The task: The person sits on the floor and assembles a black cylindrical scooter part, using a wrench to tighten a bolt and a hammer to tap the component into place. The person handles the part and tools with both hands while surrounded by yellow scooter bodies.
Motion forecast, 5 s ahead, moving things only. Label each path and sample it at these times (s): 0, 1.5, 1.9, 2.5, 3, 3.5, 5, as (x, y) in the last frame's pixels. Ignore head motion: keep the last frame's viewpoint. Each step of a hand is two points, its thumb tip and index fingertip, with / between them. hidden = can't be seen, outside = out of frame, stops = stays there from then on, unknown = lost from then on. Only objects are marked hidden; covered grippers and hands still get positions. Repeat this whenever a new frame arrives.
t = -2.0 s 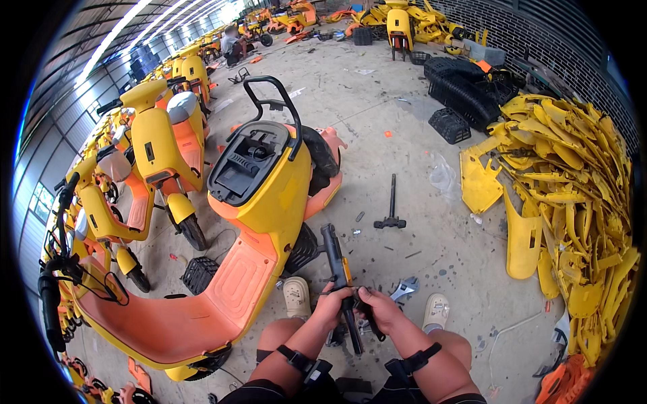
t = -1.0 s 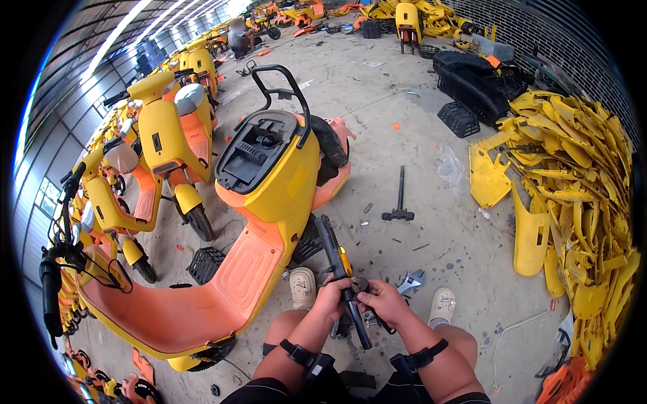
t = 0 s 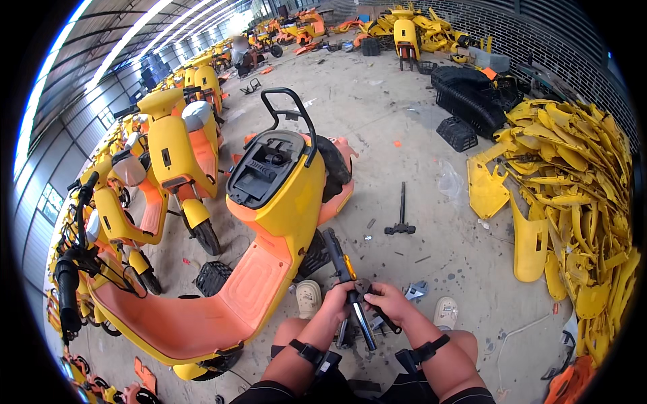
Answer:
black scooter fork tube with amber reflector: (348, 286) (344, 288) (343, 293) (354, 297) (351, 294) (356, 295) (350, 297)
black-handled wrench: (378, 307) (398, 302) (396, 299) (382, 301) (390, 292) (393, 295) (384, 300)
left hand: (355, 284)/(357, 280) (356, 287)/(351, 284) (352, 289)/(351, 289) (363, 292)/(360, 291) stops
right hand: (366, 295)/(362, 295) (380, 281)/(382, 283) (381, 288)/(380, 287) (369, 295)/(378, 291) (380, 288)/(388, 284) (381, 294)/(388, 291) (372, 296)/(381, 291)

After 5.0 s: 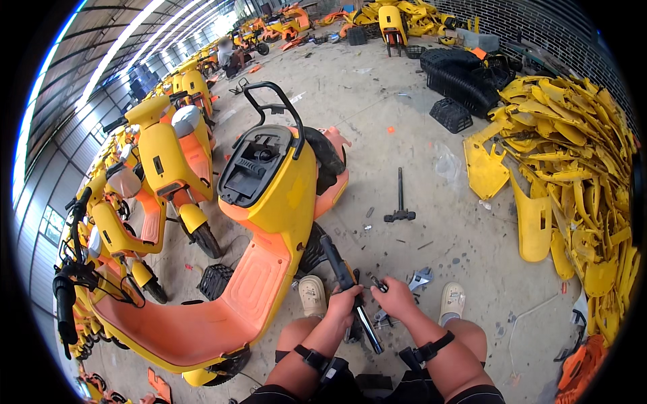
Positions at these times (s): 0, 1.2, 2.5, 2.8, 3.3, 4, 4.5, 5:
black-handled wrench: (386, 292) (393, 286) (396, 299) (395, 298) (396, 298) (395, 297) (395, 298) (420, 276)
right hand: (373, 288)/(382, 283) (377, 281)/(380, 282) (379, 278)/(380, 285) (380, 278)/(381, 285) (380, 279)/(381, 284) (379, 279)/(380, 284) (377, 279)/(379, 286) (411, 253)/(410, 257)

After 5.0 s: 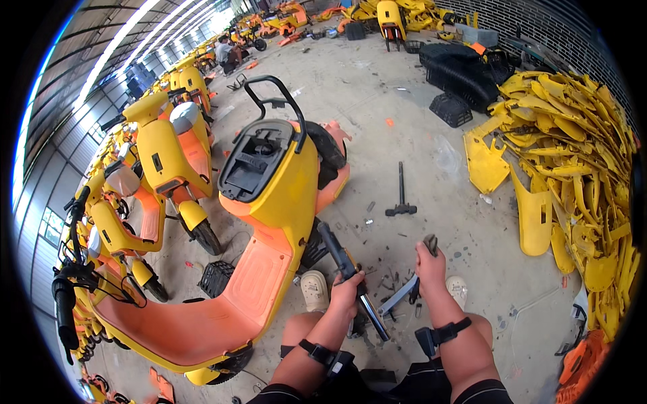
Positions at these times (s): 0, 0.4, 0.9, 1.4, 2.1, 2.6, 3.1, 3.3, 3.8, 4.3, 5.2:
black-handled wrench: (423, 270) (380, 295) (397, 296) (398, 296) (397, 294) (401, 286) (396, 294) (393, 292) (387, 282) (392, 292) (390, 290)
right hand: (413, 246)/(412, 251) (365, 292)/(374, 285) (379, 275)/(379, 281) (378, 280)/(380, 281) (378, 280)/(381, 280) (383, 276)/(385, 277) (386, 268)/(381, 276) (378, 275)/(375, 275) (382, 278)/(377, 269) (384, 282)/(373, 274) (381, 281)/(372, 272)

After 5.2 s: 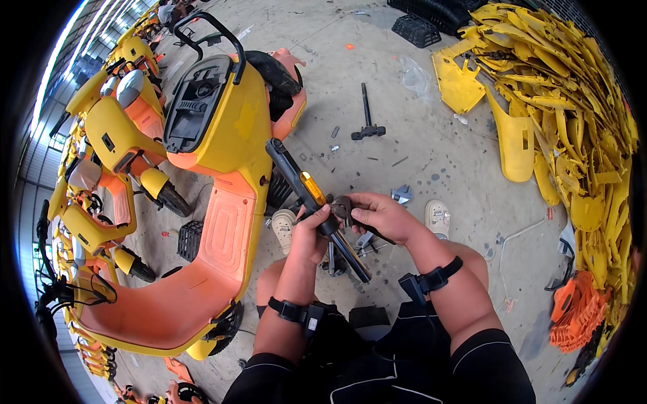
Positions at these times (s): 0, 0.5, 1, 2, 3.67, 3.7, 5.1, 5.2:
left hand: (326, 206)/(325, 203) (328, 208)/(326, 203) (325, 208)/(323, 201) (339, 215)/(332, 199) (337, 203)/(332, 202) (337, 203)/(332, 202) (331, 207)/(329, 211) (333, 207)/(331, 210)
right hand: (352, 213)/(341, 203) (351, 213)/(341, 204) (347, 218)/(345, 204) (350, 205)/(342, 189) (360, 205)/(350, 197) stops

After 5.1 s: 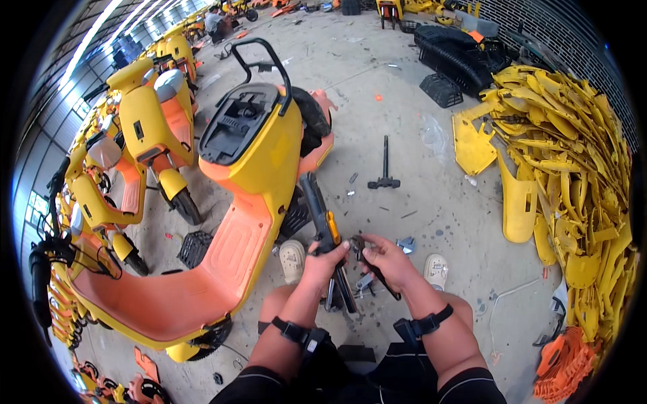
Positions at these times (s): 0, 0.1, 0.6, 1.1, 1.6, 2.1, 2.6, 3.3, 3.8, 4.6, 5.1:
black scooter fork tube with amber reflector: (330, 241) (331, 241) (330, 243) (329, 240) (330, 233) (331, 231) (332, 232) (340, 242) stops
black-handled wrench: (375, 269) (375, 268) (376, 271) (373, 266) (378, 254) (362, 263) (364, 264) (360, 251) stops
left hand: (346, 243)/(343, 246) (348, 243)/(345, 246) (348, 244)/(346, 248) (346, 242)/(344, 243) (347, 237)/(338, 228) (341, 249)/(336, 230) (337, 250)/(339, 231) (338, 255)/(347, 236) stops
right hand: (365, 250)/(359, 240) (366, 249)/(360, 239) (363, 253)/(359, 242) (361, 247)/(356, 233) (373, 228)/(367, 217) (357, 238)/(348, 226) (357, 242)/(347, 229) (359, 252)/(348, 232) stops

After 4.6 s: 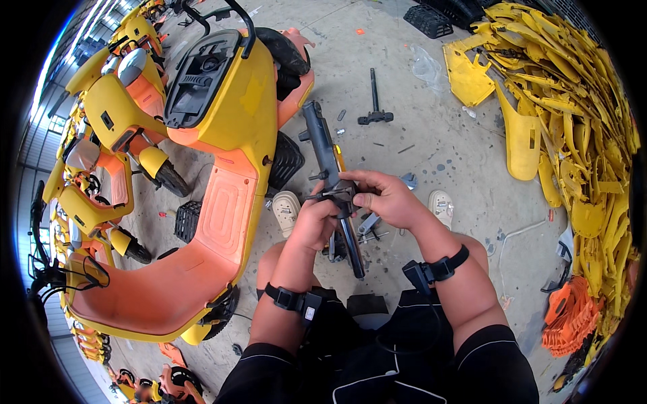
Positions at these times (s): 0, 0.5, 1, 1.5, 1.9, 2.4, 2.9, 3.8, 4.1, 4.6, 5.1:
left hand: (334, 210)/(343, 180) (334, 211)/(341, 183) (342, 209)/(344, 186) (341, 193)/(346, 179) (343, 184)/(353, 185) (342, 187)/(349, 187) (333, 192)/(338, 191) (339, 182)/(340, 185) (339, 183)/(341, 185) (337, 183)/(343, 187) (337, 191)/(339, 197)
right hand: (355, 201)/(341, 176) (355, 203)/(340, 178) (353, 189)/(344, 177) (357, 186)/(357, 190) (359, 194)/(362, 196) (356, 191)/(357, 196) (349, 195)/(350, 203) (355, 187)/(353, 197) (358, 185)/(351, 195) (354, 185)/(352, 197) (356, 196)/(356, 206)

